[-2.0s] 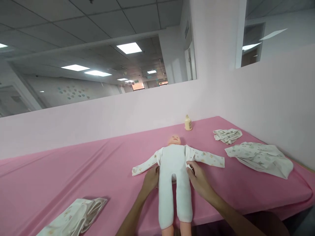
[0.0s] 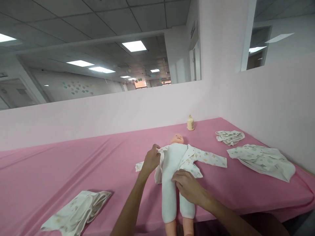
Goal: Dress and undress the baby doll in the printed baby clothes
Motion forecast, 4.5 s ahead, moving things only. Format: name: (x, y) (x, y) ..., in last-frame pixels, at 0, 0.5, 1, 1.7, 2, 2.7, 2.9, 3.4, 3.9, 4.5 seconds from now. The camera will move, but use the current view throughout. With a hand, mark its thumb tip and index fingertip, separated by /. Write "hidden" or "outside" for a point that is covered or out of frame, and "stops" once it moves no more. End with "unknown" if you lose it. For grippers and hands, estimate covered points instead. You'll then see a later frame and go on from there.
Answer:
printed long-sleeved baby shirt: (184, 161) (183, 161) (183, 159) (179, 160) stops
left hand: (157, 155)/(161, 149) (173, 152)/(171, 151) (169, 144)/(170, 147) (173, 144)/(174, 144) (172, 144)/(173, 145) (171, 149)/(173, 148) (172, 147)/(175, 147) (172, 145)/(173, 150) (173, 145)/(174, 148) (172, 147)/(175, 147)
right hand: (177, 181)/(171, 187) (192, 152)/(193, 154) (184, 143)/(185, 146) (176, 142)/(174, 142) (175, 142)/(173, 144) (174, 145)/(172, 146) (175, 147)/(171, 147) stops

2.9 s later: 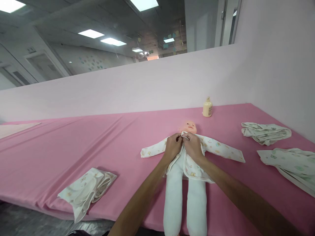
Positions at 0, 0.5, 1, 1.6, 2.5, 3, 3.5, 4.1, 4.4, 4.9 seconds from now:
left hand: (181, 137)/(186, 138) (182, 135)/(182, 141) (183, 136)/(183, 139) (181, 137)/(185, 138) (182, 135)/(182, 139) (182, 136)/(181, 133) (186, 140)/(185, 138) (183, 133)/(183, 140) (183, 134)/(184, 138) (181, 138)/(185, 139)
right hand: (185, 138)/(180, 138) (186, 142)/(180, 142) (186, 142)/(181, 139) (187, 141)/(180, 140) (185, 144)/(179, 140) (183, 142)/(180, 137) (192, 136)/(189, 139) (190, 132)/(190, 137) (189, 133)/(186, 137) (187, 133)/(183, 135)

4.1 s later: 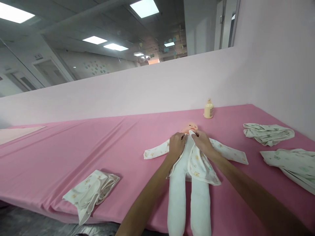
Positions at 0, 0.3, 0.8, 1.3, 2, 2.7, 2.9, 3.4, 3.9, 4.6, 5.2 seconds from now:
left hand: (185, 135)/(185, 142) (185, 135)/(186, 139) (183, 139)/(187, 140) (184, 139)/(186, 144) (185, 137)/(186, 141) (182, 149)/(185, 150) (180, 146)/(184, 147) (179, 146)/(180, 152) (181, 144)/(184, 149) (182, 151)/(185, 150) (183, 148)/(188, 151)
right hand: (192, 133)/(192, 138) (191, 134)/(188, 139) (189, 135)/(185, 136) (189, 141)/(183, 143) (188, 142)/(185, 138) (197, 148)/(194, 149) (196, 147)/(198, 151) (195, 147)/(194, 150) (193, 144)/(188, 144) (187, 147)/(184, 147) (188, 150)/(183, 151)

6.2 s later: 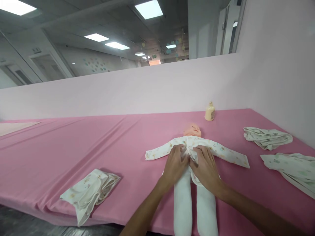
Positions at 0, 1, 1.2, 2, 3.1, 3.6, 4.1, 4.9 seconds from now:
printed long-sleeved baby shirt: (190, 153) (194, 151) (194, 150) (194, 151) (194, 150) (193, 154) (192, 144) (193, 145)
left hand: (186, 154)/(186, 148) (189, 161)/(193, 163) (189, 163)/(195, 163) (194, 157)/(194, 164) (193, 162)/(193, 158) (170, 175)/(174, 173) (174, 143)/(176, 147) (177, 164)/(178, 163)
right hand: (194, 158)/(191, 151) (200, 160)/(194, 159) (200, 159)/(194, 158) (197, 169)/(188, 159) (197, 171)/(192, 155) (213, 181)/(208, 176) (207, 143)/(207, 146) (213, 159)/(213, 162)

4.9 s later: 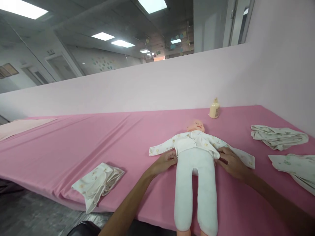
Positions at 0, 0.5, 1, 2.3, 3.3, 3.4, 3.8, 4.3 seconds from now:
printed baby pants: (98, 182) (98, 182) (98, 182) (110, 177) (182, 185) (186, 192) hidden hidden
left hand: (178, 162)/(179, 161) (176, 155)/(178, 153) (176, 143)/(179, 143) (105, 174)/(105, 179) (174, 184)/(177, 179) (170, 193)/(174, 186) unknown
right hand: (215, 159)/(215, 162) (214, 152)/(216, 156) (219, 144)/(217, 147) (224, 149)/(222, 151) (197, 178)/(188, 175) (201, 178)/(194, 179) unknown

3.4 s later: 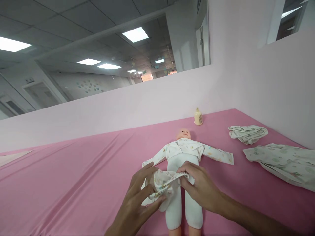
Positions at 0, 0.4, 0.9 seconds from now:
printed baby pants: (163, 186) outside hidden
left hand: (159, 197)/(161, 190) outside unknown
right hand: (183, 178)/(177, 180) (197, 198)/(188, 193) unknown

